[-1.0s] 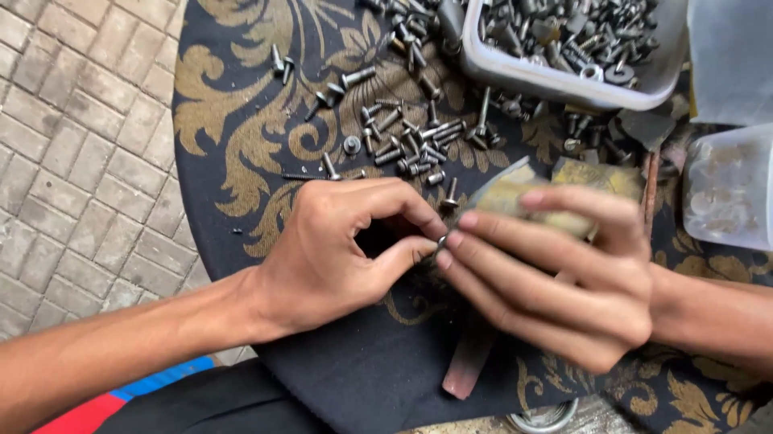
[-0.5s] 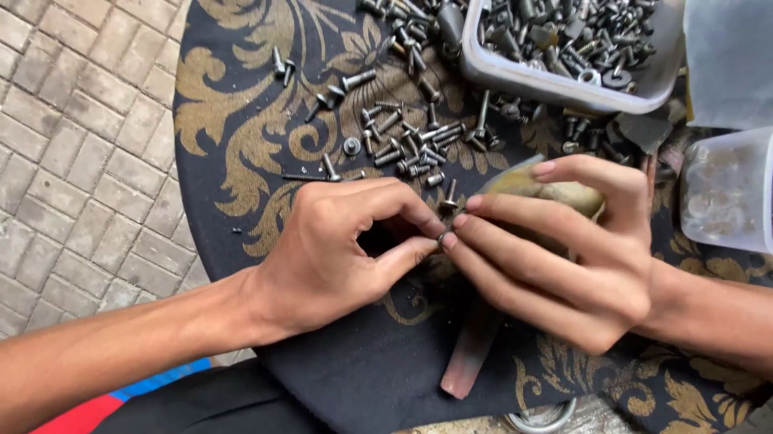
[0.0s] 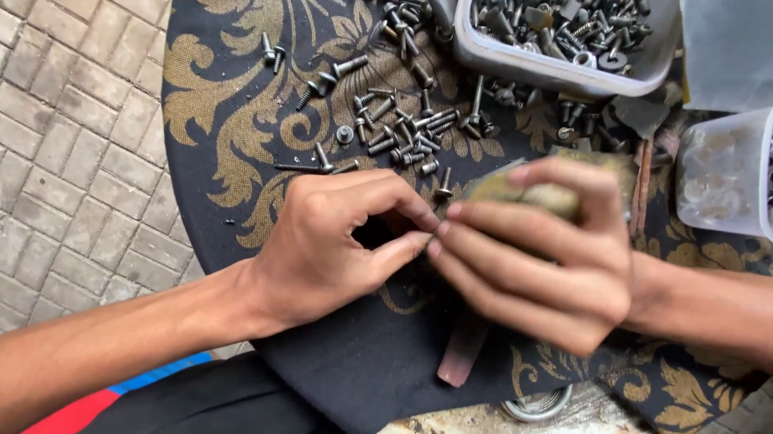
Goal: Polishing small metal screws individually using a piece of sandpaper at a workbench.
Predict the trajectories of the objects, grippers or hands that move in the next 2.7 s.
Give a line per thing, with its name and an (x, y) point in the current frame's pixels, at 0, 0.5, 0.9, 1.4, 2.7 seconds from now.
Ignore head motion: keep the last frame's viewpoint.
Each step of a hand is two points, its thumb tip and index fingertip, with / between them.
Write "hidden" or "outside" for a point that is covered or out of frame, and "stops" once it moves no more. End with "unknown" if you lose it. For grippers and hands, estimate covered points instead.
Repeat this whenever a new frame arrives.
folded yellow-grey sandpaper: (513, 199) (517, 208) (510, 212) (530, 198) (522, 204)
right hand: (443, 254)/(434, 249) (434, 379)/(429, 264) (437, 369)/(424, 268) (451, 297)/(437, 245) (445, 317)/(435, 252)

